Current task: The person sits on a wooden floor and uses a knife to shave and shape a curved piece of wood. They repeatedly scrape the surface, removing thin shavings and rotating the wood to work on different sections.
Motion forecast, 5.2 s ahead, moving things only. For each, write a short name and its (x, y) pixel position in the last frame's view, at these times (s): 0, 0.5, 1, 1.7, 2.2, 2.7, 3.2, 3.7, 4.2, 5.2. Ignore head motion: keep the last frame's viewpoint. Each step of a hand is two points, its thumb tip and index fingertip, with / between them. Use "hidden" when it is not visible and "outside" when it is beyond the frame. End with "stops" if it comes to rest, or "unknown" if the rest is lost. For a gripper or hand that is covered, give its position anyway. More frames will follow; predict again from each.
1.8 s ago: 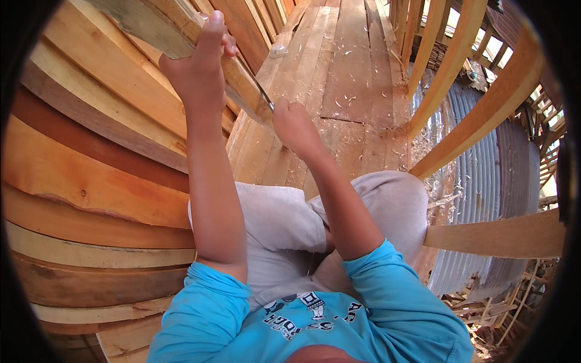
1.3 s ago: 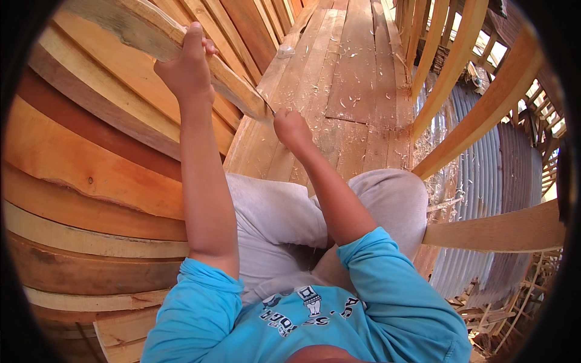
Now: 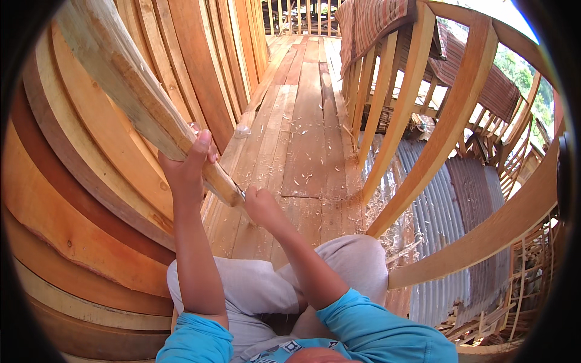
long pale wooden stick: (163, 127) (142, 147) (162, 203) (177, 191) (169, 186) (172, 190) stops
knife with dark handle: (242, 194) (240, 197) (272, 189) (259, 190) (250, 192) (249, 189) (234, 199) (240, 195) (249, 190) (255, 187)
left hand: (204, 130)/(194, 129) (166, 142)/(159, 139) (123, 191)/(129, 200) (170, 188)/(170, 196) (156, 173)/(158, 185) (157, 179)/(160, 186) (155, 179)/(158, 186) (156, 174)/(162, 188) stops
right hand: (251, 192)/(251, 202) (246, 199)/(250, 205) (284, 186)/(285, 209) (268, 185)/(273, 203) (261, 188)/(263, 207) (257, 185)/(258, 203) (256, 187)/(257, 207) (258, 187)/(259, 207) (260, 186)/(261, 205) (270, 185)/(273, 202)

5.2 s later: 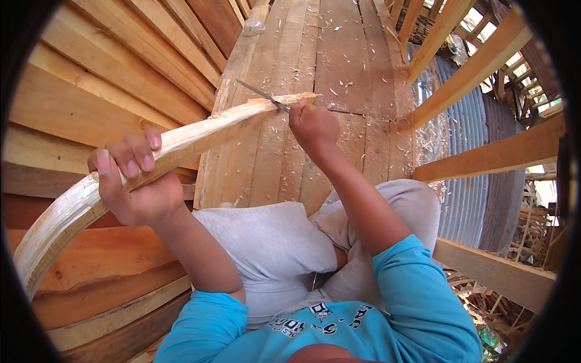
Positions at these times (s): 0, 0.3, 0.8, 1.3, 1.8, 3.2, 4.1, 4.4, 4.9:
long pale wooden stick: (136, 163) (133, 161) (133, 161) (137, 167) (126, 159) (89, 164) (109, 173) stops
knife with dark handle: (277, 103) (301, 93) (289, 94) (302, 101) (330, 98) (313, 152) (330, 113) (332, 114) (323, 86)
left hand: (100, 158)/(117, 180) (102, 153)/(115, 175) (98, 156)/(113, 173) (112, 172)/(120, 183) (105, 157)/(113, 165) (136, 134)/(138, 133) (119, 148)/(126, 155) (121, 143)/(117, 136) (120, 150)/(129, 156)
right hand: (300, 102)/(304, 125) (316, 89)/(321, 111) (296, 97)/(294, 117) (302, 92)/(312, 117) (330, 104)/(332, 109) (297, 113)/(290, 106) (326, 130)/(339, 128) (329, 127)/(343, 132) (330, 101)/(339, 99)

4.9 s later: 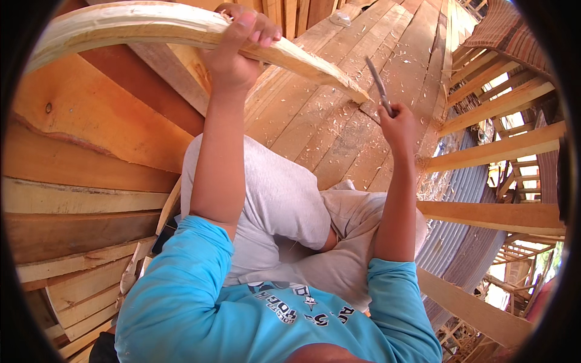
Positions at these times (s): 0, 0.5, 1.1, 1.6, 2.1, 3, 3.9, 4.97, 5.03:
long pale wooden stick: (213, 30) (224, 39) (226, 46) (203, 28) (217, 33) (244, 16) outside outside outside
knife with dark handle: (383, 95) (351, 88) (348, 96) (351, 98) (343, 94) (348, 111) (359, 91) (361, 103) (362, 83)
left hand: (246, 18)/(241, 30) (240, 60)/(231, 51) (227, 78)/(221, 44) (208, 48)/(235, 15) (177, 50)/(230, 24) outside/(253, 0) outside outside outside
right hand: (384, 109)/(389, 112) (348, 98)/(347, 102) (352, 103)/(349, 114) (353, 103)/(350, 115) (355, 102)/(350, 115) (357, 112)/(353, 122) (371, 101)/(357, 113) (368, 102)/(354, 108) (367, 92)/(351, 99)

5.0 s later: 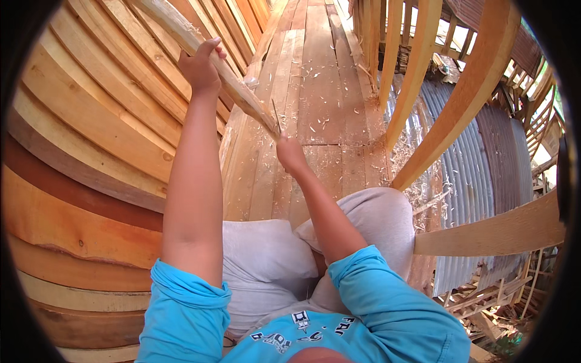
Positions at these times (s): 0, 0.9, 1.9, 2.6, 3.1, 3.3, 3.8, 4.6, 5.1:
long pale wooden stick: (191, 39) (181, 50) (212, 27) (205, 42) (190, 52) (203, 44) (183, 60) (182, 57) (192, 48)
knife with dark handle: (279, 127) (290, 132) (290, 122) (288, 124) (282, 131) (295, 135) (273, 120) (279, 124) (285, 135)
left hand: (218, 35)/(207, 36) (207, 44)/(196, 45) (238, 26)/(217, 25) (214, 38)/(195, 41) (206, 44)/(189, 47) (208, 45)/(191, 47) (201, 49)/(185, 52) (197, 50)/(181, 55) (209, 44)/(192, 48)
right hand: (284, 131)/(281, 144) (290, 134)/(290, 145) (295, 126)/(293, 144) (288, 131)/(287, 144) (288, 135)/(288, 142) (288, 138)/(288, 149) (281, 130)/(281, 139) (278, 129)/(275, 138) (285, 141)/(285, 151)

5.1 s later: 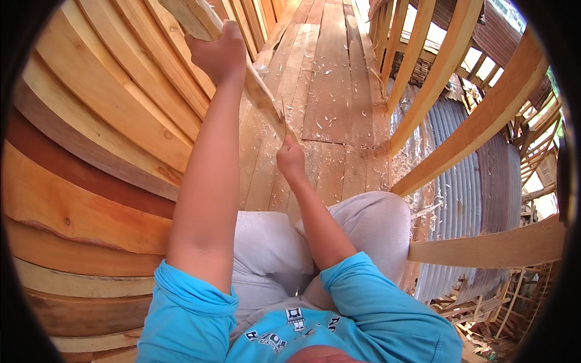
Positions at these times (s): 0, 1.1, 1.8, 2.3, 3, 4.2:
long pale wooden stick: (207, 25) (204, 29) (208, 24) (214, 22) (158, 81) (166, 131)
knife with dark handle: (286, 129) (282, 124) (280, 128) (292, 130) (306, 133) (309, 153)
left hand: (227, 24)/(206, 26) (226, 25)/(199, 28) (231, 23)/(205, 22) (231, 24)/(206, 23) (175, 69)/(161, 70) (149, 114)/(150, 127)
right hand: (286, 134)/(283, 145) (284, 129)/(282, 140) (283, 132)/(281, 142) (306, 141)/(314, 146) (308, 148)/(312, 151) (305, 124)/(303, 124)

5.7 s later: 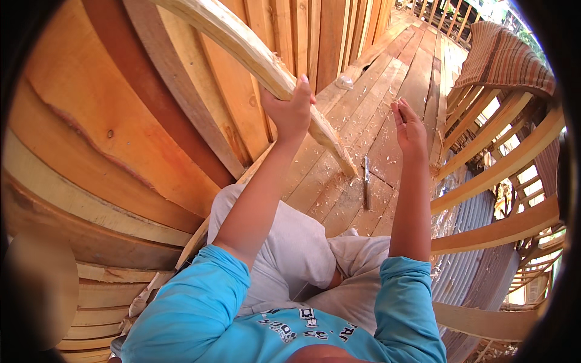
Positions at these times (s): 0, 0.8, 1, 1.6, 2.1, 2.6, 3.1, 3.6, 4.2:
long pale wooden stick: (272, 74) outside (274, 34) (320, 36) (261, 68) (311, 80) (282, 95) (289, 91) (296, 112)
knife with dark handle: (367, 181) (367, 181) (367, 181) (367, 181) (367, 181) (367, 181) (368, 178) (383, 164) (345, 153)
left hand: (304, 75)/(288, 73) (332, 111)/(296, 84) (337, 119)/(296, 88) (354, 110)/(331, 81) (315, 118)/(290, 94) (328, 84)/(315, 82) (308, 92)/(291, 84) (314, 100)/(293, 67) (295, 106)/(292, 113)

